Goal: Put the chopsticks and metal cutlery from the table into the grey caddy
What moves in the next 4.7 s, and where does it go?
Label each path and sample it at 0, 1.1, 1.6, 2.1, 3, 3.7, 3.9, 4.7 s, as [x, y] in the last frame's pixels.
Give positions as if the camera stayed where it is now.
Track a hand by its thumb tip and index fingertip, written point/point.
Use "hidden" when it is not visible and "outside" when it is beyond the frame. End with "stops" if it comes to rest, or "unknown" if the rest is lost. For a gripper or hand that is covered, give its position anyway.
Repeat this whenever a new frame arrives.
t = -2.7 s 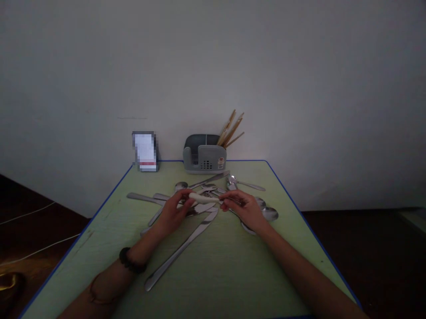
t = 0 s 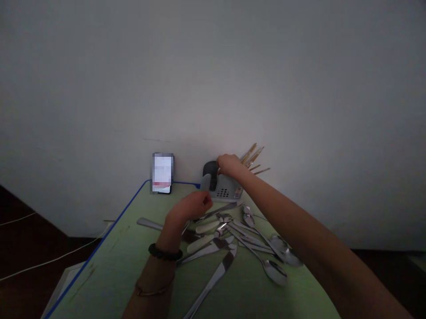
white-handled fork: [212, 226] [212, 226] [216, 223] [227, 209] [238, 209] [269, 213] [266, 210] [266, 193]
left hand: [210, 202]/[210, 203] [215, 224]/[212, 219] [209, 228]/[213, 221] [223, 212]/[218, 212] [245, 215]/[242, 207] [255, 225]/[250, 223] [248, 218]/[244, 227] [223, 210]/[213, 223]
right hand: [219, 170]/[219, 166] [246, 227]/[239, 222] [247, 222]/[240, 217] [249, 209]/[243, 204] [242, 215]/[243, 208] [286, 223]/[280, 212] [288, 218]/[279, 207] [293, 196]/[279, 191]

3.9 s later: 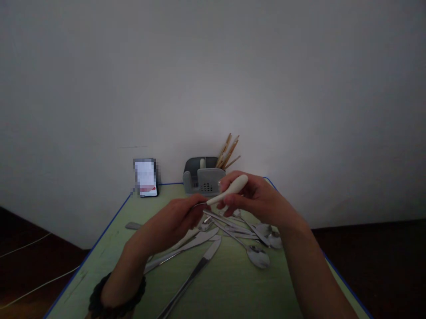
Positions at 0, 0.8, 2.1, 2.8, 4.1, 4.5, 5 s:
white-handled fork: [220, 197] [215, 181] [190, 168] [192, 169] [200, 168] stops
white-handled fork: [192, 234] [192, 234] [192, 234] [192, 234] [192, 234] [185, 235] [196, 226]
long steel spoon: hidden [157, 242] [157, 242] [157, 242] [157, 242] [164, 235] [171, 227]
left hand: [205, 207]/[206, 216] [188, 203]/[181, 217] [182, 211]/[182, 213] [185, 212]/[184, 214] [187, 216]/[186, 217] [182, 237]/[187, 227] [190, 233]/[191, 229]
right hand: [223, 200]/[225, 192] [233, 178]/[227, 176] [187, 169]/[188, 163] [188, 164]/[190, 156] [210, 218]/[212, 213] [207, 233]/[202, 220] [210, 219]/[212, 206]

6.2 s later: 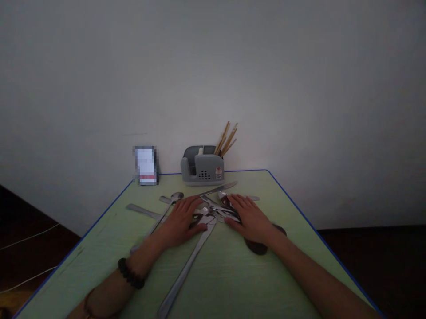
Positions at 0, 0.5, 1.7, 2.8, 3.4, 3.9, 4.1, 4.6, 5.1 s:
steel table knife: hidden hidden hidden hidden [191, 233] [189, 234] [189, 234] [182, 237] [182, 237]
long steel spoon: [163, 217] [163, 216] [158, 222] [152, 232] [156, 223] [158, 225] [164, 221] [176, 211] [188, 202]
small steel spoon: [249, 198] [246, 197] [265, 214] stops
left hand: [205, 225]/[205, 202] [204, 222]/[203, 219] [199, 211]/[199, 198] [196, 211]/[199, 199] [197, 212]/[203, 207] [200, 215]/[206, 210] [200, 214]/[205, 212] [195, 209]/[202, 203] [184, 217]/[187, 214]
right hand: [226, 219]/[226, 197] [230, 213]/[225, 198] [231, 210]/[230, 202] [230, 213]/[230, 204] stops

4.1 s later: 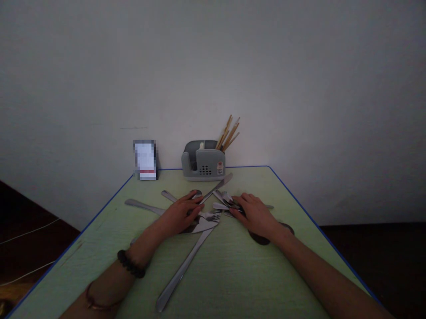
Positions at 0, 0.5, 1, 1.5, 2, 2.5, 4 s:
white-handled fork: hidden [200, 213] [199, 212] [202, 200] [205, 204] [208, 196] [207, 204]
steel table knife: [190, 256] [190, 256] [190, 256] [190, 256] [190, 256] [190, 256] [192, 247]
steel table knife: [190, 229] [184, 231] [183, 231] [183, 231] [183, 231] [183, 231] [135, 239]
long steel spoon: [253, 235] [253, 235] [253, 235] [253, 235] [253, 235] [249, 233] [232, 224]
long steel spoon: [164, 215] [177, 205] [189, 197] [190, 196] [167, 209] [156, 209] [156, 209]
left hand: [201, 208]/[206, 207] [197, 203]/[203, 198] [186, 212]/[188, 209] [194, 203]/[193, 198] [195, 205]/[199, 198] [197, 199]/[199, 195] [203, 207]/[201, 202]
right hand: [231, 209]/[231, 200] [232, 209]/[231, 200] [231, 208]/[231, 200] [231, 208]/[231, 200] [232, 209]/[231, 200] [228, 210]/[231, 194] [230, 205]/[229, 189]

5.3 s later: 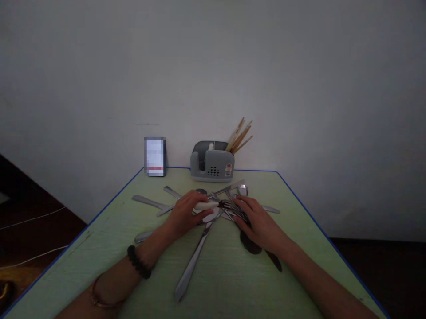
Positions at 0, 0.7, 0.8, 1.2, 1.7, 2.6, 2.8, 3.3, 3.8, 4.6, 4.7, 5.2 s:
white-handled fork: [214, 205] [202, 195] [197, 192] [214, 207] [215, 215] [201, 141] [199, 148] [202, 149] [202, 151] [200, 155] stops
steel table knife: [143, 237] [143, 237] [143, 237] [143, 237] [143, 237] [143, 237] [143, 237] [143, 237] [143, 237] [143, 237] [143, 237] [204, 220]
long steel spoon: [242, 233] [240, 229] [240, 229] [240, 229] [240, 229] [240, 229] [240, 229] [240, 229] [240, 229] [240, 229] [240, 229] [232, 226]
left hand: [212, 209]/[208, 202] [202, 197]/[203, 193] [195, 192]/[196, 191] [213, 211]/[214, 207] [217, 219]/[211, 213] [200, 195]/[202, 197] [200, 197]/[203, 199] [201, 197]/[203, 201] [201, 198]/[204, 201] [204, 204]/[207, 200] [208, 211]/[210, 195] [210, 229]/[209, 198]
right hand: [236, 217]/[232, 200] [236, 217]/[231, 201] [236, 217]/[231, 201] [236, 214]/[232, 195] [233, 217]/[224, 208] [202, 129]/[206, 128] [199, 137]/[202, 136] [199, 139]/[203, 136] [199, 144]/[201, 139] [229, 194]/[227, 196] [240, 193]/[238, 194] [232, 216]/[235, 196]

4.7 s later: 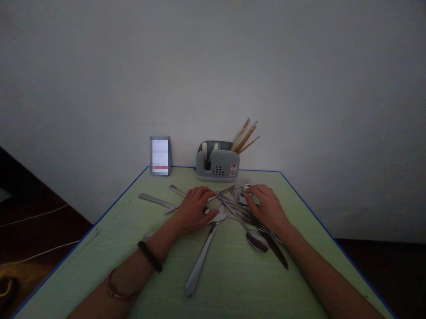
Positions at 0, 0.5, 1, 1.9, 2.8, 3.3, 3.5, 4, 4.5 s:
steel table knife: [206, 245] [205, 248] [202, 242] [201, 238] stops
steel table knife: [213, 218] [210, 221] [152, 237] [156, 235] stops
steel table knife: [229, 189] [229, 189] [235, 188] [238, 186] stops
long steel spoon: [176, 207] [176, 208] [177, 210] [177, 215] [180, 217] [180, 217] [180, 217] [180, 217] hidden
small steel spoon: [270, 209] [274, 211] [268, 206] [268, 201] stops
left hand: [216, 211]/[217, 195] [217, 229]/[215, 199] [216, 221]/[218, 200] [216, 216]/[215, 192] [218, 206]/[221, 196] [216, 205]/[220, 200] [215, 202]/[214, 212] [216, 204]/[218, 196] [214, 200]/[216, 193]
right hand: [247, 194]/[245, 195] [238, 216]/[240, 197] [241, 210]/[234, 200] [236, 209]/[241, 206] [234, 206]/[235, 202] [237, 204]/[234, 200] [235, 202]/[239, 198] [243, 198]/[238, 192] [244, 199]/[235, 190]

